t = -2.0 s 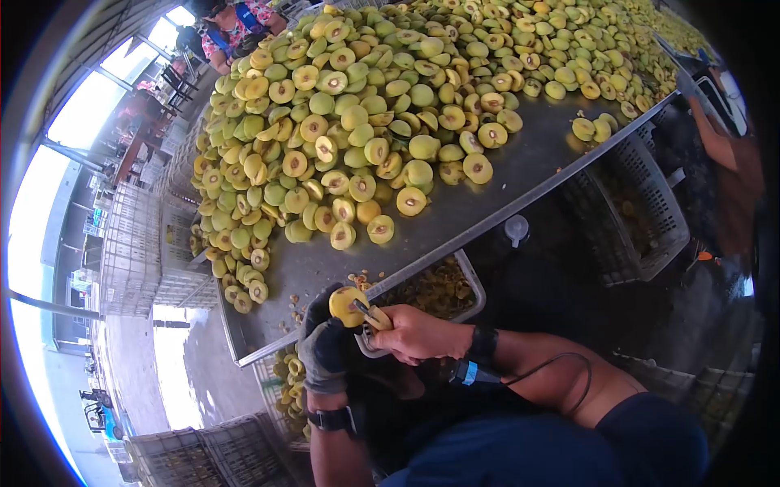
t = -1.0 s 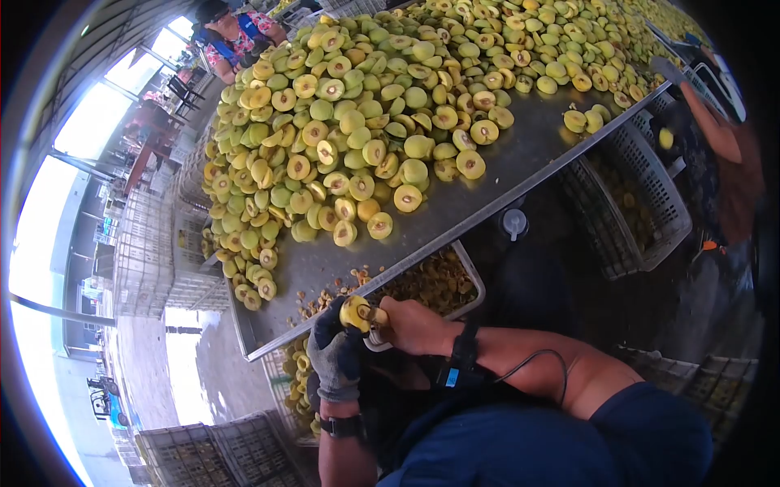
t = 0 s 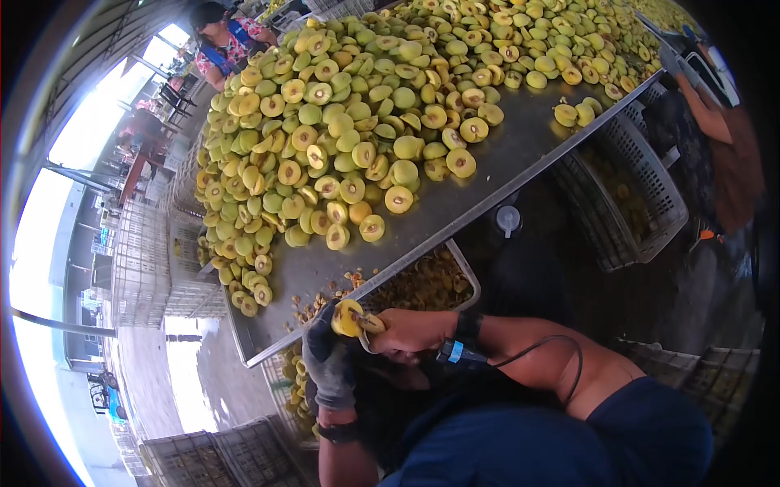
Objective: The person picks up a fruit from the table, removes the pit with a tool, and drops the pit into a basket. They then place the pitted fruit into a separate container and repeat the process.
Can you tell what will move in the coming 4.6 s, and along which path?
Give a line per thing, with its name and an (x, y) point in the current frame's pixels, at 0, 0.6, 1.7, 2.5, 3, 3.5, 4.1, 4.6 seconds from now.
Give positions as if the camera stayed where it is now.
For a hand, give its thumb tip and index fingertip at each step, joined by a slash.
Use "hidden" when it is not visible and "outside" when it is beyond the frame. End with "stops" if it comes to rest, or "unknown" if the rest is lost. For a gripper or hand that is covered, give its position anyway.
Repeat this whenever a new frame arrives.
pitting tool with wooden handle: (370, 323) (373, 320) (373, 332) (373, 361) (381, 335) (381, 331) (355, 321) (370, 326)
yellow-green fruit half: (347, 318) (354, 317) (356, 320) (364, 340) (298, 345) hidden hidden hidden
yellow-green fruit half: (262, 295) (262, 295) (262, 295) (262, 295) (262, 295) (262, 295) (295, 299) (350, 319)
left hand: (349, 330)/(330, 306) (350, 338)/(339, 314) (341, 306)/(348, 305) (337, 325)/(356, 325) (278, 340)/(286, 329) (247, 346)/(242, 345) (299, 304)/(292, 286) (353, 324)/(343, 305)
right hand: (372, 347)/(384, 351) (365, 346)/(378, 346) (375, 356)/(379, 357) (376, 383)/(386, 383) (379, 355)/(387, 357) (380, 350)/(391, 353) (356, 336)/(359, 328) (370, 345)/(373, 335)

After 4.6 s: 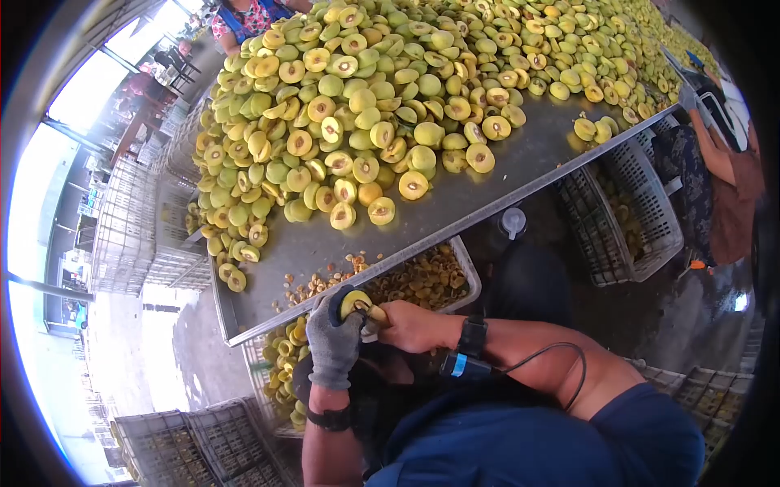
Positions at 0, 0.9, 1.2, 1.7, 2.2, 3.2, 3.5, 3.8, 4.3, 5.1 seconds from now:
pitting tool with wooden handle: (375, 313) (375, 327) (379, 328) (387, 288) (376, 297) (372, 289) (365, 298) (379, 305) (376, 306) (378, 332)
yellow-green fruit half: (249, 253) (249, 253) (249, 253) (249, 253) (249, 253) (260, 266) (323, 282) (352, 295) (360, 295) (363, 307)
left hand: (359, 310)/(350, 288) (345, 305)/(346, 294) (337, 290)/(344, 284) (351, 287)/(357, 281) (352, 298)/(355, 297) (261, 262)/(257, 257) (314, 281)/(316, 268) (347, 298)/(341, 291) (353, 302)/(344, 294) (348, 293)/(356, 288)
right hand: (374, 334)/(376, 323) (374, 356)/(386, 360) (376, 352)/(392, 351) (372, 306)/(378, 300) (364, 318)/(366, 306) (370, 304)/(374, 296) (363, 318)/(363, 312) (376, 324)/(374, 316) (372, 326)/(368, 326) (379, 353)/(397, 353)

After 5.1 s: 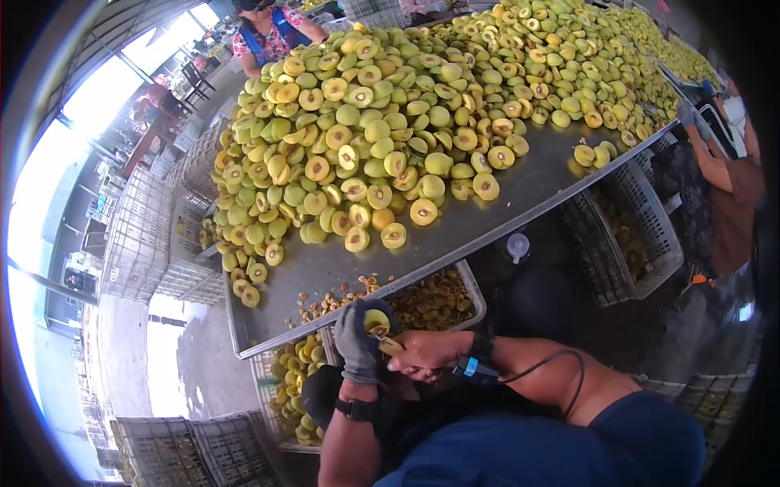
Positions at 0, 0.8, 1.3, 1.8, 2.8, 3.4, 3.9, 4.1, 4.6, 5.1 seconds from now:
pitting tool with wooden handle: (389, 346) (387, 329) (385, 309) (387, 326) (390, 331) (387, 340) (402, 317) (388, 327) (364, 317) (376, 333)
yellow-green fruit half: (274, 254) (276, 251) (337, 286) (365, 316) (372, 322) (364, 320) hidden hidden hidden hidden
yellow-green fruit half: hidden hidden (279, 283) (279, 283) (279, 283) (279, 283) (279, 283) (278, 278) (335, 304) (352, 322)
left hand: (362, 309)/(369, 305) (277, 248)/(270, 248) (334, 292)/(325, 278) (368, 322)/(357, 308) (369, 330)/(362, 318) (350, 302)/(360, 306) (260, 322)/(251, 318) (279, 279)/(266, 272) (325, 303)/(330, 284) (350, 334)/(339, 307)
right hand: (389, 364)/(406, 365) (385, 344)/(385, 342) (384, 325)/(387, 318) (386, 343)/(387, 338) (386, 354)/(385, 357) (389, 363)/(396, 363) (394, 336)/(406, 340) (383, 344)/(392, 346) (362, 338)/(362, 337) (368, 348)/(365, 344)

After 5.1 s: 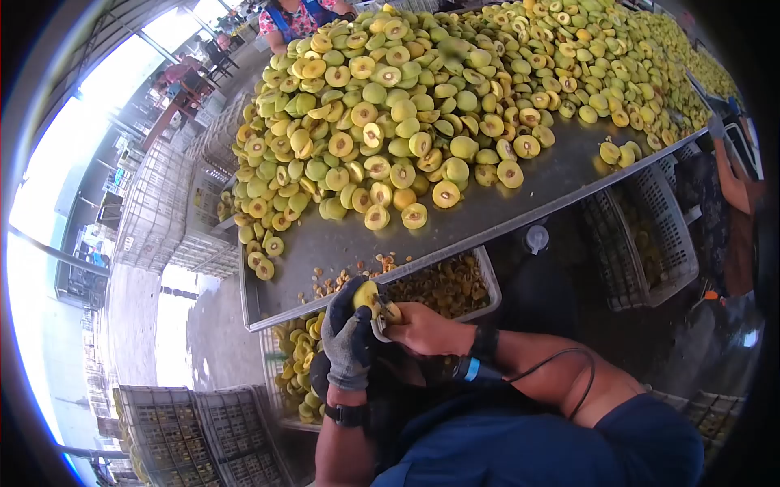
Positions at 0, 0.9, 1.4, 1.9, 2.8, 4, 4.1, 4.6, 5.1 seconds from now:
pitting tool with wooden handle: (390, 312) (388, 321) (382, 327) (385, 322) (384, 343) (408, 291) (411, 281) (406, 277) (406, 294)
yellow-green fruit half: (367, 298) (365, 311) (358, 318) (359, 312) (373, 322) hidden hidden hidden hidden
yellow-green fruit half: hidden hidden hidden hidden hidden hidden (344, 202) (387, 292) (391, 309)
left hand: (364, 310)/(355, 283) (369, 323)/(354, 295) (362, 332)/(351, 301) (361, 328)/(353, 298) (352, 304)/(370, 301) (344, 196)/(333, 186) (345, 208)/(335, 196) (390, 305)/(384, 280) (392, 320)/(384, 296)
right hand: (381, 327)/(378, 322) (384, 346)/(393, 351) (376, 349)/(381, 352) (385, 348)/(383, 349) (383, 362)/(393, 365) (402, 302)/(404, 302) (405, 290)/(408, 285) (399, 289)/(405, 279) (403, 305)/(408, 304)

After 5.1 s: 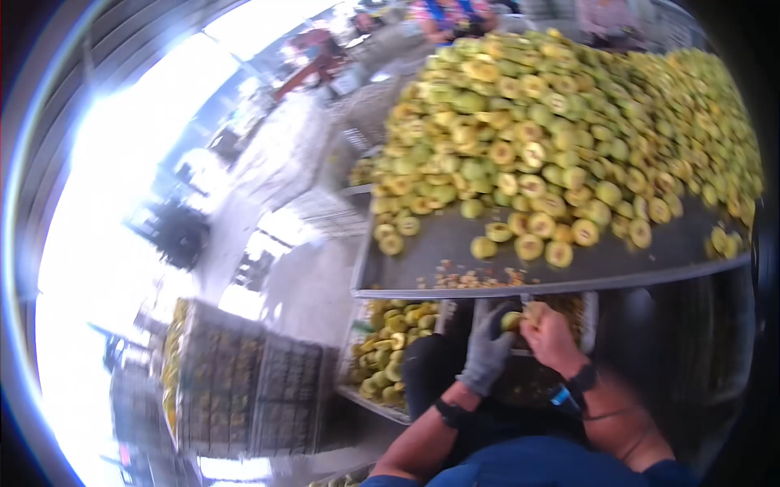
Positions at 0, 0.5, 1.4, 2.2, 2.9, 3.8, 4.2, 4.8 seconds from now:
pitting tool with wooden handle: (534, 313) (524, 326) (512, 336) (514, 342) (502, 353) hidden hidden hidden
yellow-green fruit half: (512, 321) (497, 318) (498, 323) (504, 330) (493, 335) (483, 345) (478, 348) (501, 348)
left hand: (509, 332)/(510, 307) (496, 325)/(489, 299) (497, 330)/(498, 312) (495, 321)/(502, 312) (480, 324)/(490, 320) (454, 330)/(456, 329) (463, 335)/(470, 335) (491, 332)/(500, 327)
right hand: (528, 321)/(531, 322) (522, 334)/(523, 331) (501, 355)/(488, 349) (509, 357)/(502, 352) (495, 365)/(490, 359) (478, 380)/(470, 368) (491, 391)/(491, 384) (493, 397)/(499, 399)

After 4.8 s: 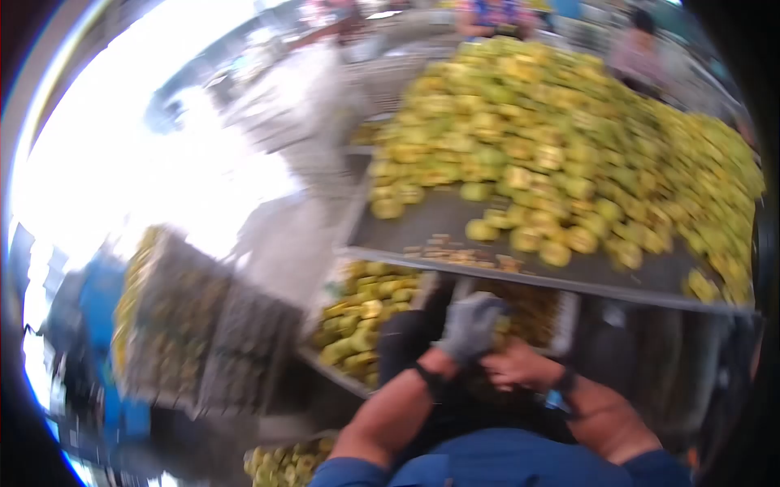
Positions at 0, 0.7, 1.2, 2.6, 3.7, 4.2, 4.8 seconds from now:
pitting tool with wooden handle: hidden (528, 317) (526, 317) (546, 296) (536, 304) (535, 310) (524, 318)
yellow-green fruit half: (501, 326) (472, 283) hidden hidden hidden hidden hidden
yellow-green fruit half: (481, 230) (481, 230) (481, 230) (497, 306) (501, 315) (491, 305) (504, 307)
left hand: (494, 308)/(503, 305) (460, 255)/(475, 262) (485, 235)/(481, 211) (505, 276)/(509, 277) (519, 291)/(519, 299) (502, 288)/(504, 281) (514, 286)/(517, 288)
right hand: (487, 375)/(492, 377) (513, 330)/(524, 338) (515, 328)/(513, 331) (537, 303)/(541, 294) (531, 308)/(536, 301) (532, 320)/(536, 316) (520, 333)/(515, 328)

